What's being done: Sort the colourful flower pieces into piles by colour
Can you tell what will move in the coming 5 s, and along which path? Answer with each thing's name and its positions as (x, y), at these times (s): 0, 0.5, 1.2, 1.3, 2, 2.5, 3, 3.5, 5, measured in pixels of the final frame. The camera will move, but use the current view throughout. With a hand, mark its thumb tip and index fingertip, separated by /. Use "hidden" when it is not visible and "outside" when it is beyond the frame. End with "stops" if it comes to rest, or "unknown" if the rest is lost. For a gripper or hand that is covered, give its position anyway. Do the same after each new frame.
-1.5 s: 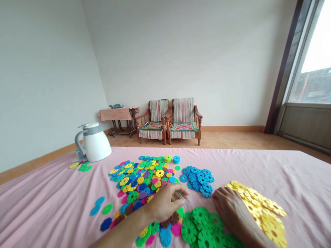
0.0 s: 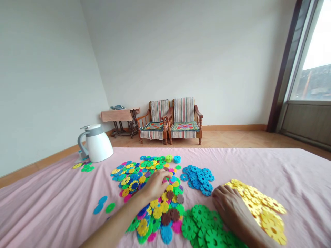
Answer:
green flower piece: hidden hidden hidden hidden (159, 168) (158, 172) (188, 207) hidden hidden
green flower piece: hidden hidden hidden hidden hidden (132, 224) (131, 224) (130, 225) (154, 221)
left hand: (167, 184)/(174, 181) (166, 173)/(166, 180) (165, 189)/(169, 189) (164, 186)/(168, 186) (153, 180)/(155, 184) (158, 169)/(157, 174) (191, 203)/(192, 203) (122, 237)/(134, 221) (151, 235)/(157, 217)
right hand: (215, 197)/(216, 205) (214, 196)/(212, 200) (234, 184)/(232, 185) (238, 184)/(237, 185) (232, 187)/(229, 187) (230, 187)/(227, 189) (228, 188)/(226, 191) (226, 190)/(224, 192) (225, 190)/(223, 194)

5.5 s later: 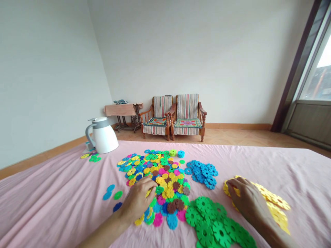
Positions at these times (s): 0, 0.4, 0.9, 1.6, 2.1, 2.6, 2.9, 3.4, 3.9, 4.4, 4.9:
pile of mixed-colour flower pieces: (156, 181) (156, 181) (156, 181) (156, 181) (156, 181) (156, 181) (156, 181) (156, 181) (156, 181) (156, 181) (150, 184)
green flower piece: (159, 190) (197, 208) hidden hidden hidden hidden hidden hidden hidden hidden hidden
blue flower piece: hidden hidden (145, 209) (146, 192) (188, 173) hidden hidden hidden hidden hidden hidden
left hand: (156, 187)/(159, 190) (194, 205)/(196, 208) (147, 219)/(154, 211) (146, 189)/(148, 192) (191, 174)/(189, 173) (182, 185)/(183, 185) (167, 207)/(174, 200) (144, 187)/(148, 184) (125, 179)/(130, 178) (136, 179)/(135, 178) (132, 159)/(130, 157)

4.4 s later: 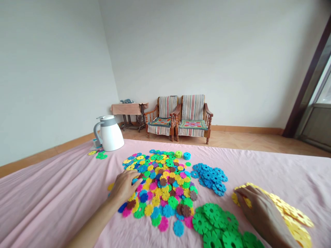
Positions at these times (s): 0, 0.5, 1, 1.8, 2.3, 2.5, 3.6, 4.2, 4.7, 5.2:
pile of mixed-colour flower pieces: (160, 187) (157, 186) (160, 184) (166, 182) (168, 182) (166, 183) (156, 192) (159, 192) stops
left hand: (142, 179)/(141, 177) (137, 158)/(135, 156) (144, 154)/(139, 156) (160, 148)/(158, 149) (172, 155)/(172, 151) (171, 159)/(173, 157) (134, 186)/(137, 169) (155, 174)/(158, 164) (122, 211)/(131, 185) (128, 186)/(134, 183)
right hand: (237, 194)/(234, 195) (236, 194)/(234, 195) (235, 195)/(234, 195) (233, 195)/(233, 198) (231, 196)/(231, 199) (231, 195)/(230, 197) (232, 199)/(228, 198) stops

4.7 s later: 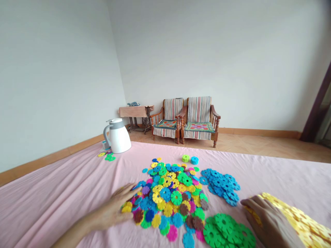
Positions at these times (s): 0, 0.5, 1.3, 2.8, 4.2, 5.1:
left hand: (130, 214)/(139, 188) (136, 189)/(141, 186) (152, 174)/(153, 171) (154, 204)/(161, 193) (185, 179)/(187, 179) (169, 185)/(169, 183)

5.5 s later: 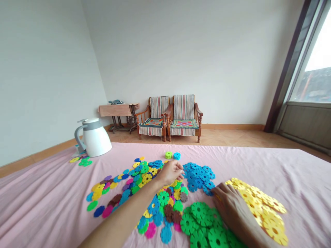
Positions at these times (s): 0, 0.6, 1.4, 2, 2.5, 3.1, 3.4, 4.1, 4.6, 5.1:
blue flower piece: (154, 207) (155, 206) (179, 165) hidden hidden hidden hidden hidden hidden hidden
yellow flower piece: (147, 209) (147, 209) (147, 209) (147, 209) (145, 210) (168, 191) (235, 186) hidden hidden hidden
left hand: (184, 172)/(183, 172) (152, 214)/(159, 206) (183, 166)/(185, 167) (144, 177)/(146, 177) (140, 178)/(143, 179) (142, 179)/(145, 180) (142, 180)/(145, 180) (141, 180)/(144, 181) (146, 186)/(150, 180) (160, 195)/(161, 201)
right hand: (217, 196)/(213, 200) (216, 197)/(212, 199) (216, 196)/(212, 199) (199, 200)/(194, 199) (146, 216)/(147, 211) (172, 195)/(169, 192) (239, 183)/(235, 179) (220, 195)/(219, 188) (225, 189)/(225, 183) (191, 205)/(189, 197)

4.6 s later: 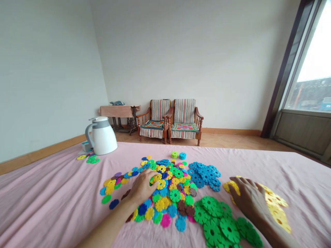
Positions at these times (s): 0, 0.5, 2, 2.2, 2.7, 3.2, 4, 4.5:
blue flower piece: hidden hidden (175, 183) (185, 196) (192, 198) (191, 161) (182, 154) (179, 154)
yellow flower piece: hidden hidden (167, 189) (176, 201) (174, 198) (164, 187) stops
left hand: (157, 181)/(160, 175) (174, 186)/(175, 193) (172, 184)/(168, 189) (182, 195)/(176, 199) (179, 193)/(175, 198) (167, 187)/(168, 175) (169, 191)/(169, 181) (150, 177)/(157, 171)
right hand: (231, 185)/(230, 180) (203, 196)/(200, 189) (214, 189)/(210, 184) (195, 204)/(188, 186) (195, 207)/(190, 189) (189, 164)/(191, 159) (182, 155)/(184, 151) (169, 187)/(163, 182)

